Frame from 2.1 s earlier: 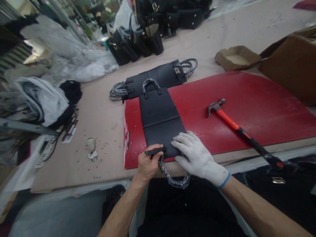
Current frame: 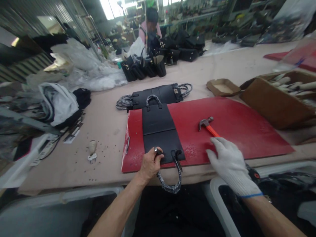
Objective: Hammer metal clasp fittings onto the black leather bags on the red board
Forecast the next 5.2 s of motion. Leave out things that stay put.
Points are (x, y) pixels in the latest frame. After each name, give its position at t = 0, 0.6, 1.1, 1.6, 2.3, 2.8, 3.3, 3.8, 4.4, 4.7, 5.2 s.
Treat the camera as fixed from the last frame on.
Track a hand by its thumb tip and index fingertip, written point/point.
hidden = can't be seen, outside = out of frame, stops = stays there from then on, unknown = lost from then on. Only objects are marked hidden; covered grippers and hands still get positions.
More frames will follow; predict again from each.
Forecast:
orange-handled claw hammer: (216, 136) (220, 142) (192, 152) (185, 145) (182, 142) (182, 140) (183, 140) (183, 140) (183, 140) (183, 141) (203, 132)
right hand: (209, 149)/(210, 140) (220, 147)/(218, 141) (197, 152)/(199, 157) unknown

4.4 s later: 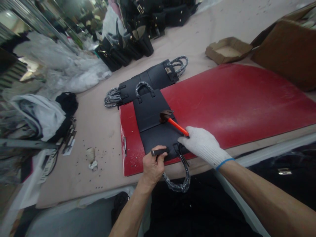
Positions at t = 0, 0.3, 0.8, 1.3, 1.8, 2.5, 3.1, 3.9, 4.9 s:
orange-handled claw hammer: (185, 132) (184, 133) (206, 124) (282, 122) (203, 149) (181, 130) (182, 133) stops
flat dark metal punch: (159, 152) (161, 150) (163, 148) (163, 146) (165, 150) (165, 150) (106, 144) (107, 153) (107, 153)
thin round steel punch: (125, 146) (125, 146) (125, 146) (125, 146) (125, 146) (125, 146) (125, 146) (124, 142) (154, 146)
left hand: (163, 151)/(165, 149) (164, 150)/(167, 149) (165, 149)/(167, 147) (166, 149)/(168, 147) (166, 149)/(168, 147) (166, 150)/(167, 149) (113, 147)/(113, 150) (127, 142)/(125, 145) (155, 143)/(151, 144)
right hand: (180, 138)/(187, 138) (180, 138)/(187, 138) (199, 138)/(203, 145) (218, 157)/(213, 151) (206, 152)/(212, 154) (179, 137)/(184, 137) stops

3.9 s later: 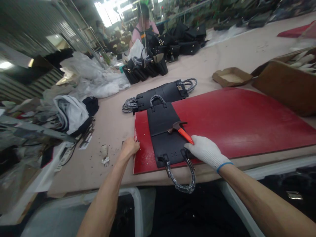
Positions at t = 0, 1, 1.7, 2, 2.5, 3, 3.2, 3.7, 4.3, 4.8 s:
orange-handled claw hammer: (190, 140) (190, 141) (191, 141) (190, 141) (191, 141) (190, 140) (191, 140) (190, 139) (191, 140) (212, 147)
thin round steel punch: (137, 143) (166, 147) (173, 150) (169, 147) (168, 146) (168, 146) (168, 146) (169, 146) (170, 146) (173, 150)
left hand: (139, 144)/(137, 146) (167, 145)/(163, 146) (173, 151)/(175, 151) (170, 149)/(173, 148) (170, 149)/(173, 151) (170, 149)/(173, 149) (170, 148)/(173, 149) (171, 149)/(175, 151) (171, 150)/(174, 151) (172, 152)/(177, 153)
right hand: (187, 144)/(192, 145) (187, 144)/(192, 145) (187, 144)/(192, 145) (186, 144)/(192, 145) (187, 143)/(192, 145) (187, 143)/(192, 145) (187, 143)/(192, 145) (187, 143)/(192, 145) (187, 144)/(193, 146) (206, 152)/(210, 154)

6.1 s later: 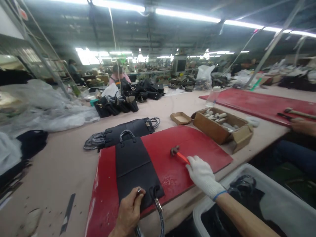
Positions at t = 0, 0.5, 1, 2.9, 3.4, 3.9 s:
thin round steel punch: (139, 192) (109, 193) (81, 193) (78, 208) stops

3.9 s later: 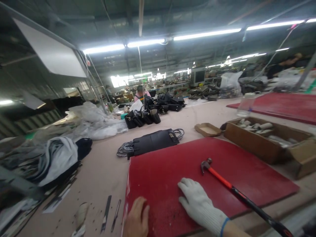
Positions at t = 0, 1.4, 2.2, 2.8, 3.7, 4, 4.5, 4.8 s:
flat black leather bag with wrapped handles: (152, 141) hidden (162, 180) (167, 177) stops
right hand: (187, 197)/(179, 185) (183, 188)/(184, 177) (184, 199)/(180, 184) (184, 211)/(180, 196) (180, 212)/(179, 198) (180, 216)/(179, 198) (183, 220)/(178, 201) (182, 219)/(179, 201)

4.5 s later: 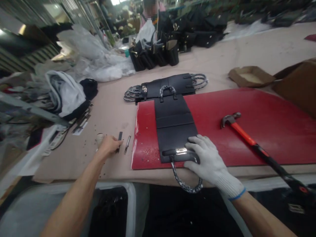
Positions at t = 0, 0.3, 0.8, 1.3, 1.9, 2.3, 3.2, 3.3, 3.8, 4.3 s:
thick punch wrapped in white tape: (100, 139) (100, 139) (102, 141) (118, 146) (149, 156) (153, 156) (153, 161) (152, 158) (156, 152) (160, 149)
left hand: (122, 141)/(119, 146) (120, 143)/(117, 147) (105, 144)/(99, 148) unknown

